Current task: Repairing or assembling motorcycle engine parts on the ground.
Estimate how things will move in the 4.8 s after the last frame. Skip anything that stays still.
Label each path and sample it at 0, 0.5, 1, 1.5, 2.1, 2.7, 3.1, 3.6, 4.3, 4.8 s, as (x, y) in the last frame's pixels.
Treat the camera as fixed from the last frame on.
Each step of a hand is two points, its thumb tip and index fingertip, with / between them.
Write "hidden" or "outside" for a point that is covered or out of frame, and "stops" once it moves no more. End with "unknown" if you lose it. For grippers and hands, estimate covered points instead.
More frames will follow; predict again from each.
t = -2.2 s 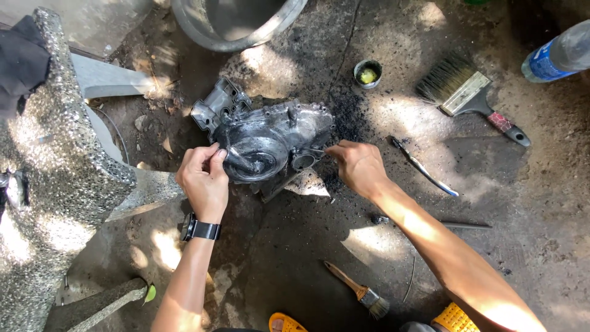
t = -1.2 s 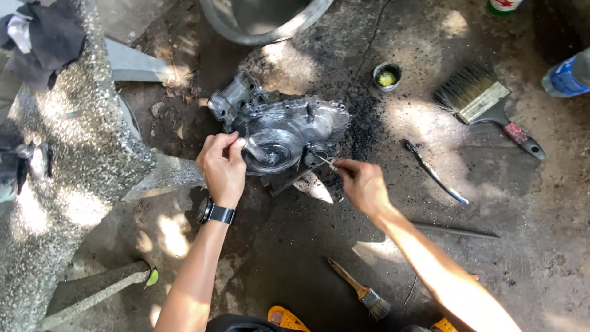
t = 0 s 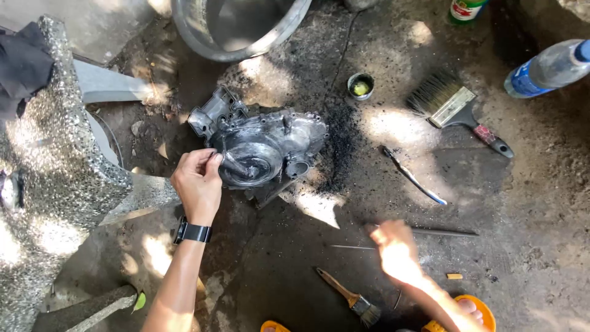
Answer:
silver motorcycle engine cover with shaft: (265, 146) (265, 148) (263, 148) (261, 150) (259, 147) (253, 147) stops
long thin dark brush: (431, 231) (434, 234) (322, 154) (316, 174) (296, 160) (286, 168) (289, 176) (302, 187) (307, 181) (348, 214)
left hand: (218, 157)/(213, 153) (220, 165)/(218, 163) (221, 162)/(220, 161) (218, 160)/(220, 156) (217, 139)/(221, 136) stops
right hand: (376, 237)/(376, 238) (407, 219)/(404, 206) (325, 157)/(321, 148) (324, 171)/(323, 162) (316, 155)/(309, 143) (307, 154)/(298, 143) (312, 164)/(306, 153) (322, 173)/(317, 164) (329, 169)/(327, 161) (364, 195)/(361, 197)

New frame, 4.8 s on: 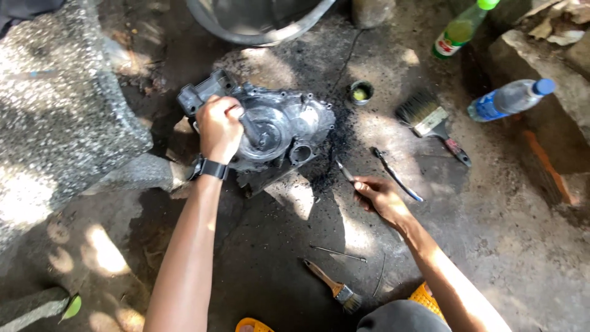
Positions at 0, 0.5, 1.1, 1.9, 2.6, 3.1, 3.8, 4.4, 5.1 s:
silver motorcycle engine cover with shaft: (267, 124) (264, 120) (261, 126) (266, 122) (269, 126) (274, 120) (283, 120) stops
long thin dark brush: (361, 191) (392, 177) (388, 197) (331, 150) (337, 160) (342, 139) (341, 155) (344, 152) (355, 169)
right hand: (359, 182)/(354, 185) (376, 180)/(376, 188) (382, 195)/(380, 187) (329, 152)/(324, 144) (335, 153)/(330, 144) (344, 143)/(341, 137) (343, 145)/(341, 143) (345, 148)/(342, 149) (352, 165)/(350, 159)

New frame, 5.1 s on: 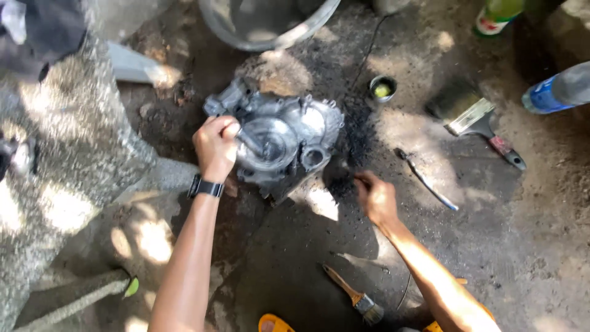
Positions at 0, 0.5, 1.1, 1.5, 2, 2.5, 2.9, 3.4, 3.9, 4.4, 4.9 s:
silver motorcycle engine cover with shaft: (278, 135) (271, 134) (268, 137) (262, 142) (261, 142) (260, 141) (256, 145) (259, 145) (262, 142) (264, 142) (270, 137)
long thin dark brush: (360, 183) (310, 183) (319, 212) (313, 217) (300, 211) (292, 192) (286, 195) (278, 206) (286, 238) (287, 228) (290, 221)
left hand: (230, 126)/(232, 122) (229, 125)/(231, 122) (228, 126)/(231, 124) (228, 127)/(230, 124) (229, 127)/(233, 122) (232, 126)/(235, 123) (229, 126)/(232, 123) (240, 121)/(240, 122) (241, 118)/(245, 119) (239, 118)/(241, 116) (245, 117)/(247, 116)
right hand: (357, 178)/(356, 171) (310, 187)/(307, 179) (313, 214)/(315, 208) (312, 214)/(313, 208) (301, 217)/(299, 207) (297, 195)/(287, 182) (287, 203)/(282, 195) (282, 220)/(275, 207) (287, 231)/(287, 228) (285, 223)/(286, 213) (286, 220)/(287, 217)

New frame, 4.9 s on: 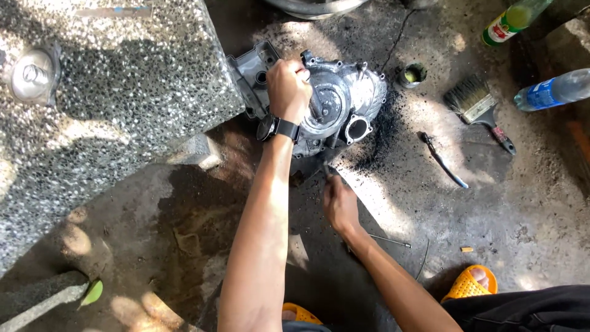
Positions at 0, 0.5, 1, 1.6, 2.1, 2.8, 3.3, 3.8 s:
silver motorcycle engine cover with shaft: (324, 101) (323, 100) (325, 100) (325, 103) (320, 105) (311, 110) (283, 131) (285, 126)
long thin dark brush: (332, 189) (325, 197) (321, 187) (319, 181) (318, 182) (343, 211) (346, 178) (344, 190)
left hand: (300, 78)/(303, 78) (297, 79)/(301, 76) (294, 80)/(303, 79) (301, 75)/(303, 76) (297, 74)/(300, 73) (278, 77)/(272, 85) (238, 122)/(239, 126) (242, 124)/(242, 126)
right hand: (328, 188)/(328, 186) (323, 191)/(321, 187) (319, 188)/(318, 179) (316, 174)/(316, 169) (316, 180)/(317, 174) (340, 201)/(342, 193) (345, 176)/(343, 173) (344, 184)/(342, 182)

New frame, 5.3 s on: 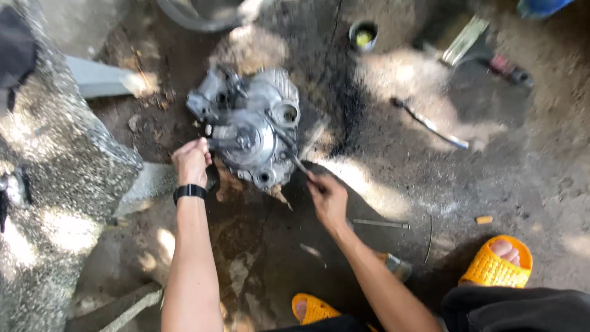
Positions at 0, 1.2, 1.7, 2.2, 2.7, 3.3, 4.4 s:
silver motorcycle engine cover with shaft: (251, 126) (250, 128) (250, 127) (250, 128) (247, 128) (245, 132) (233, 132)
long thin dark brush: (312, 178) (336, 178) (309, 180) (320, 169) (300, 160) (301, 151) (304, 89)
left hand: (204, 140)/(207, 140) (205, 137)/(206, 137) (206, 139)/(207, 137) (206, 141)/(206, 140) (204, 141)/(203, 139) (202, 132)/(204, 133) (193, 131)/(194, 127)
right hand: (313, 182)/(315, 173) (324, 179)/(325, 171) (306, 177)/(306, 172) (317, 175)/(315, 162) (305, 168)/(295, 152) (299, 152)/(291, 141) (309, 94)/(310, 97)

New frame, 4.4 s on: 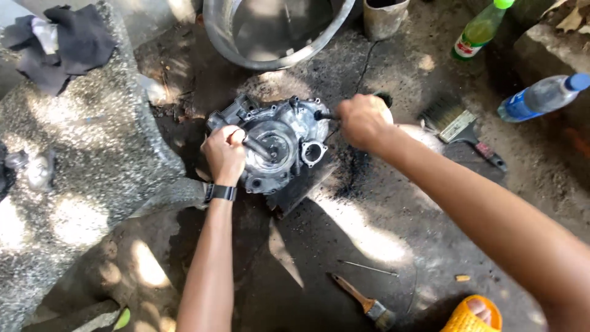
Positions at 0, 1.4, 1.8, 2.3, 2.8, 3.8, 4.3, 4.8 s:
silver motorcycle engine cover with shaft: (273, 141) (308, 121) stops
thin metal rod: (369, 267) (369, 267) (369, 267) (365, 142) (364, 120) (416, 135) (519, 158) (519, 158)
long thin dark brush: (343, 116) (437, 206) (452, 214) (452, 214) (452, 214) (452, 214) (452, 214) (392, 161)
left hand: (237, 133)/(239, 130) (273, 140)/(273, 140) (273, 138)/(272, 138) (275, 147)/(275, 145) (272, 149)/(273, 147) (271, 145)/(272, 142) stops
right hand: (350, 120)/(349, 123) (426, 198)/(423, 184) (394, 254)/(388, 245) (371, 164)/(365, 163) (348, 138)/(343, 141) (363, 178)/(358, 180) (445, 205)/(443, 192) (394, 158)/(391, 146)

